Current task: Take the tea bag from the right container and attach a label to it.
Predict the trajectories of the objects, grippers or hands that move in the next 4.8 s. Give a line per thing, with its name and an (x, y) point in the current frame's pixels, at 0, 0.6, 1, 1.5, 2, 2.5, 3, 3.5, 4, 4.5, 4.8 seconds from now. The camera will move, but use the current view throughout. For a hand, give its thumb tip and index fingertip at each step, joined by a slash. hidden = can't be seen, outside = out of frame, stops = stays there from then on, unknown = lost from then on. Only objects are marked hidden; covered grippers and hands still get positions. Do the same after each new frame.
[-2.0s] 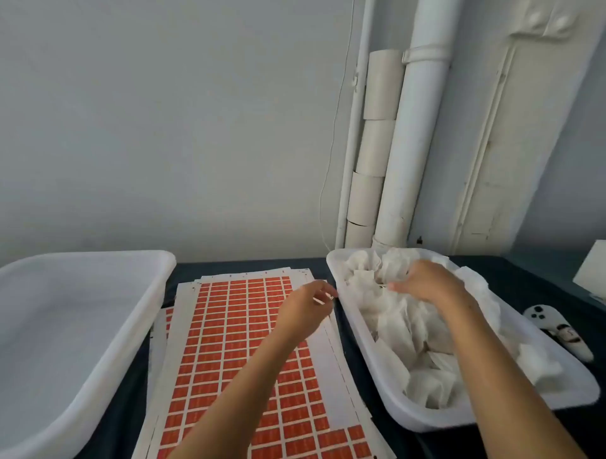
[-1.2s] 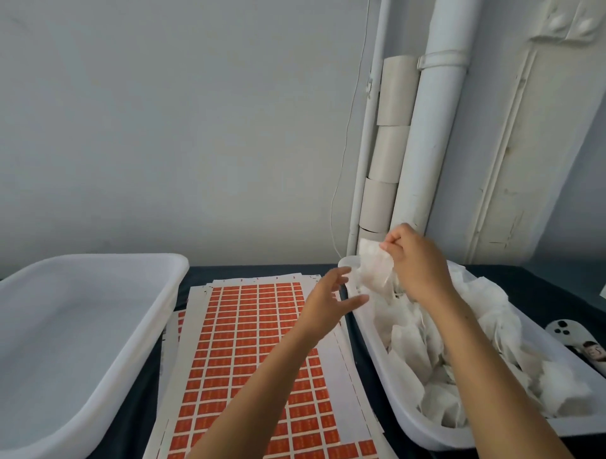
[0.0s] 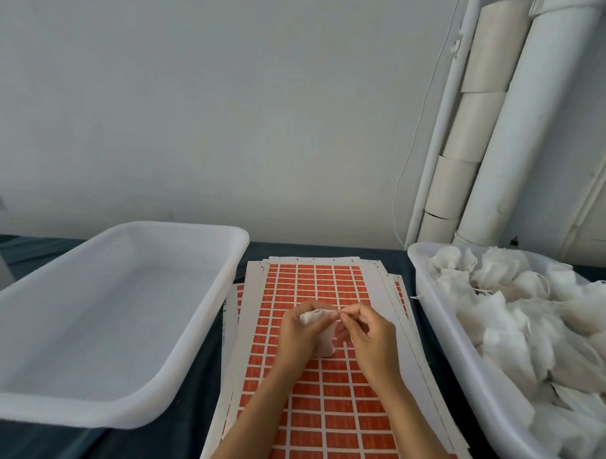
white tea bag: (322, 331) (316, 336) (319, 338) (317, 340) (320, 337) (328, 337) (328, 328) (327, 335) (325, 347) (330, 350) (332, 350)
left hand: (340, 311)/(337, 312) (325, 312)/(322, 313) (334, 319)/(333, 325) (332, 319)/(337, 324) (338, 323)/(335, 325) (329, 312)/(341, 332) (330, 317)/(342, 327) (326, 320)/(338, 314) (332, 323)/(323, 316) (337, 329)/(333, 322) (337, 328)/(333, 319)
right hand: (338, 315)/(335, 316) (350, 318)/(355, 326) (356, 318)/(358, 304) (330, 328)/(331, 323) (333, 325)/(338, 324) (337, 323)/(339, 316) (335, 329)/(330, 325) (333, 330)/(330, 331) (331, 330)/(331, 332) (334, 326)/(339, 327) (333, 324)/(335, 324)

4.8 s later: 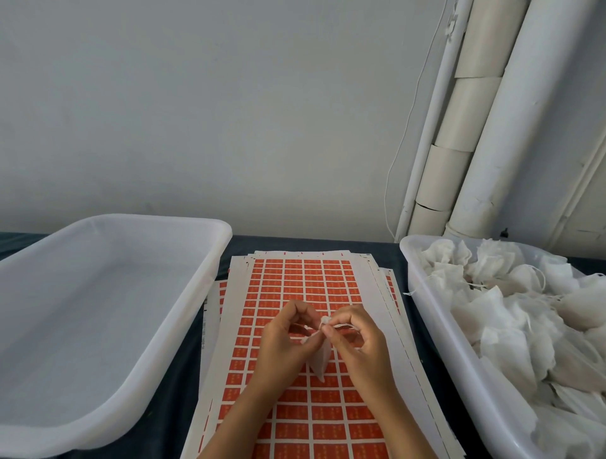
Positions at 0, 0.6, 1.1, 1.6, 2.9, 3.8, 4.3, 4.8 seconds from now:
white tea bag: (320, 352) (321, 354) (318, 358) (317, 362) (320, 349) (316, 340) stops
left hand: (325, 328)/(320, 318) (319, 330)/(319, 315) (317, 333)/(317, 320) (313, 335)/(319, 322) (316, 328)/(323, 331) (324, 327)/(322, 337) stops
right hand: (321, 324)/(323, 323) (332, 323)/(323, 324) (324, 333)/(321, 329) (320, 342)/(317, 342) (339, 323)/(340, 318) (321, 333)/(323, 332) (334, 326)/(340, 335) (338, 321)/(341, 331)

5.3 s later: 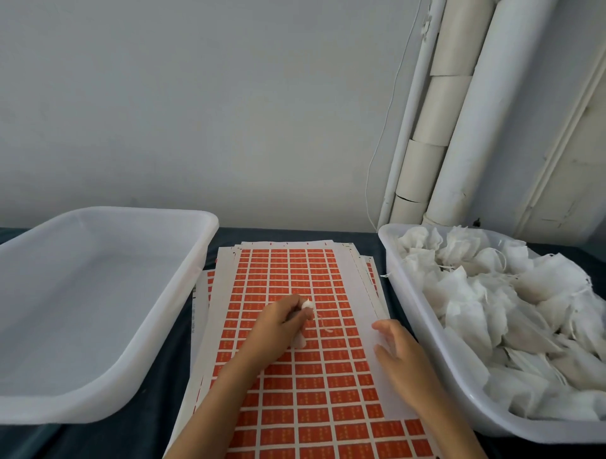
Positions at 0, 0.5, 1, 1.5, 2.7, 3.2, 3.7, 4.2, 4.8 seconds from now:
white tea bag: (302, 326) (335, 364) (337, 343) (329, 338) (326, 344) (325, 344) (325, 343) (303, 326) (281, 305)
red sticker label: (374, 411) (374, 411) (374, 411) (374, 411) (374, 411) (369, 383) (365, 391) (332, 298) (306, 277)
left hand: (312, 305)/(310, 319) (346, 358)/(343, 359) (343, 339)/(341, 325) (337, 333)/(335, 336) (334, 332)/(332, 340) (331, 330)/(333, 345) (333, 330)/(333, 342) (312, 298)/(322, 310) (293, 280)/(292, 290)
right hand: (370, 339)/(367, 321) (369, 415)/(379, 400) (367, 398)/(369, 387) (364, 401)/(355, 386) (363, 411)/(366, 410) (355, 361)/(358, 368) (349, 375)/(356, 361) (333, 299)/(346, 284) (330, 286)/(331, 286)

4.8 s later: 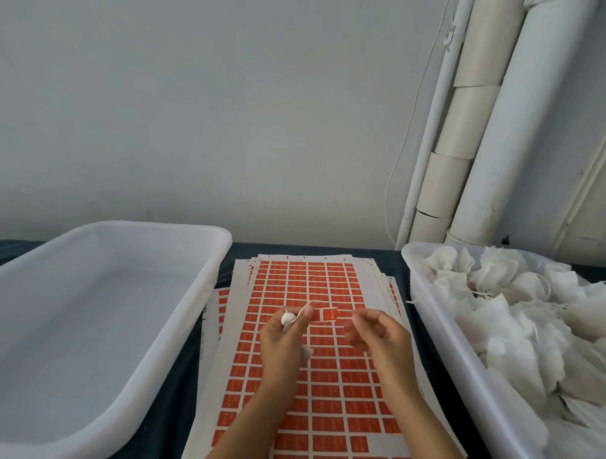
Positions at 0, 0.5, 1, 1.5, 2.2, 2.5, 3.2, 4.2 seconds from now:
white tea bag: (296, 333) (301, 341) (302, 344) (308, 349) (321, 376) (314, 366) (310, 374) (316, 375)
red sticker label: (330, 314) (331, 325) (333, 327) (339, 327) (362, 304) (353, 304) (375, 306) (336, 324)
left hand: (310, 305)/(308, 317) (318, 313)/(316, 326) (319, 315)/(314, 330) (318, 314)/(326, 326) (326, 317)/(341, 329) (325, 319)/(324, 332) (331, 329)/(334, 341) (333, 331)/(343, 336)
right hand: (351, 313)/(352, 313) (332, 323)/(334, 326) (330, 325)/(332, 336) (333, 323)/(335, 325) (332, 325)/(355, 299) (313, 343)/(349, 298) (369, 308)/(373, 302) (336, 328)/(336, 323)

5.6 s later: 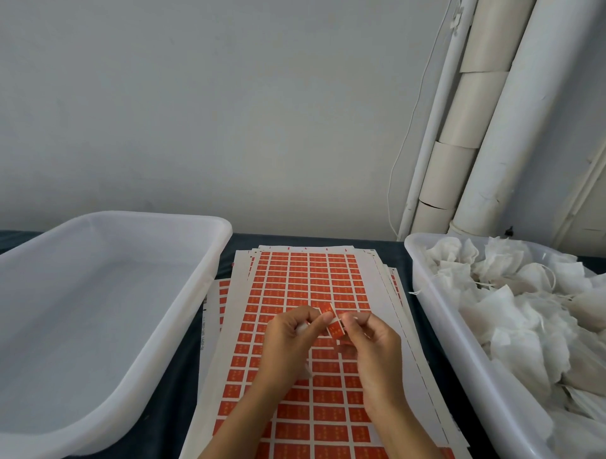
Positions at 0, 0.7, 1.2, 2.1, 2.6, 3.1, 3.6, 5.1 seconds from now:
white tea bag: (305, 367) (306, 333) hidden hidden (299, 368) stops
left hand: (331, 313)/(334, 330) (334, 320)/(331, 328) (334, 318)/(331, 324) (317, 304)/(329, 313) (331, 317)/(331, 321) (327, 316)/(328, 321) (328, 322)/(333, 324) (333, 323)/(335, 324)
right hand: (344, 311)/(339, 316) (346, 316)/(342, 318) (348, 315)/(342, 317) (337, 329)/(334, 328) (334, 324)/(337, 301) (330, 336)/(329, 327) (335, 322)/(336, 325) (326, 317)/(323, 330)

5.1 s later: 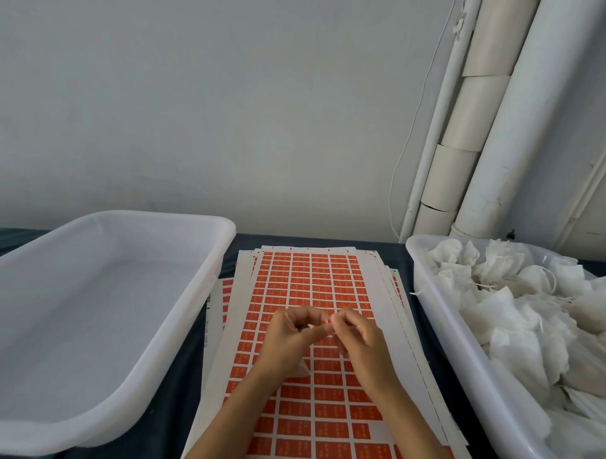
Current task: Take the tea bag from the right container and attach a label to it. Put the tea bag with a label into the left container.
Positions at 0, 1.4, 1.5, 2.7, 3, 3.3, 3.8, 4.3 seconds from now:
white tea bag: (300, 366) (306, 327) (305, 293) (205, 255) (208, 248) stops
red sticker label: (330, 323) (326, 314) (327, 286) hidden hidden hidden (220, 240) (220, 240)
left hand: (334, 322)/(337, 323) (305, 317)/(295, 325) (298, 286)/(292, 290) (203, 257)/(199, 260) (189, 239)/(194, 239) (249, 203)/(258, 203) (368, 244)/(376, 242) (431, 259)/(420, 242)
right hand: (328, 316)/(325, 328) (300, 313)/(306, 315) (298, 281)/(304, 282) (214, 235)/(215, 239) (220, 224)/(202, 223) (272, 214)/(257, 212) (417, 232)/(399, 226) (459, 246)/(461, 236)

